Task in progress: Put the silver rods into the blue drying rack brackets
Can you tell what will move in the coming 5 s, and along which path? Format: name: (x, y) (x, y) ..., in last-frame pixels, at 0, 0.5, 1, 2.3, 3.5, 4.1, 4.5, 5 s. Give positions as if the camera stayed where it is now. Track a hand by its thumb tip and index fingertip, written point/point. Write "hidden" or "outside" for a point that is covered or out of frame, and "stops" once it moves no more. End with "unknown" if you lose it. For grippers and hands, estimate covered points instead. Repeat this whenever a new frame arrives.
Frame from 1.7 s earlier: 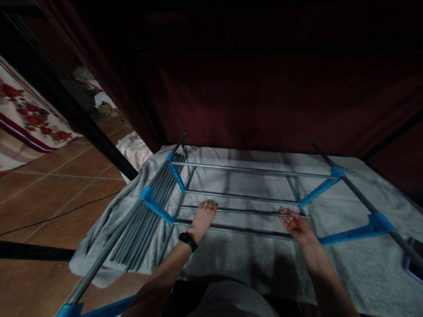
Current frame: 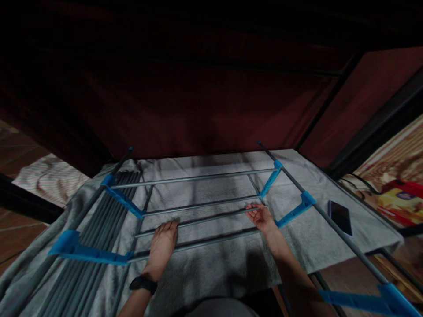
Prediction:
left hand: (173, 230)/(178, 224) (173, 229)/(178, 225) (173, 230)/(178, 224) (174, 229)/(180, 225) (174, 230)/(183, 225) (189, 228)/(192, 225) (184, 230)/(192, 225) (184, 229)/(193, 225)

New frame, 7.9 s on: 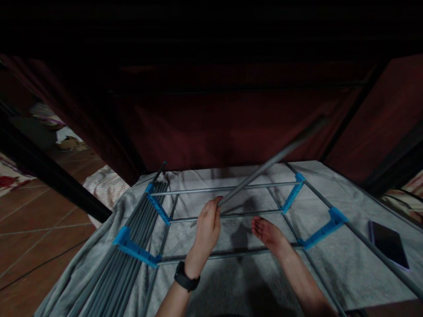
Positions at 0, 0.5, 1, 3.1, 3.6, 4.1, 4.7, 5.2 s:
silver metal rod: (248, 180) (227, 216) (225, 223) (239, 229) (234, 230) (221, 224) (184, 212) (237, 162)
left hand: (217, 209)/(223, 200) (211, 224)/(222, 214) (213, 231)/(224, 221) (180, 235)/(177, 235) (195, 229)/(192, 233) (215, 222)/(213, 221) (228, 221)/(222, 214) (218, 218)/(218, 209)
right hand: (256, 221)/(256, 219) (261, 223)/(263, 220) (265, 219)/(265, 218) (286, 225)/(286, 223) unknown

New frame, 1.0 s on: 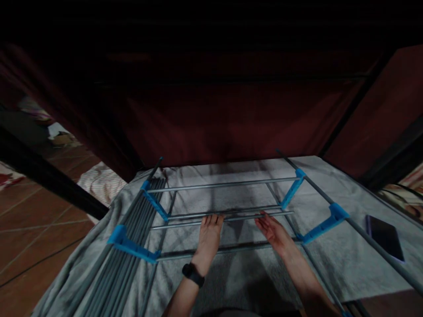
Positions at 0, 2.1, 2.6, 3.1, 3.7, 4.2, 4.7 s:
silver metal rod: (223, 219) (238, 225) (233, 226) (219, 220) (182, 209) (236, 158) (247, 208)
left hand: (211, 228)/(223, 217) (178, 232)/(175, 232) (193, 226)/(190, 230) (214, 219)/(211, 217) (226, 217)/(220, 211) (216, 215)/(217, 205) (212, 221)/(222, 211)
right hand: (263, 215)/(264, 214) (284, 220)/(284, 218) unknown

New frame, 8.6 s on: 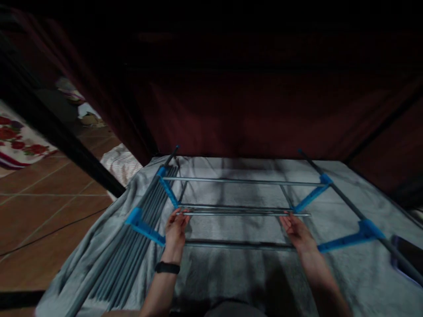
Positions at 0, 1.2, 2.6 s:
silver metal rod: (242, 214) (229, 208) (234, 206)
left hand: (185, 214)/(180, 211) (174, 214)/(171, 213) (178, 206)/(174, 208)

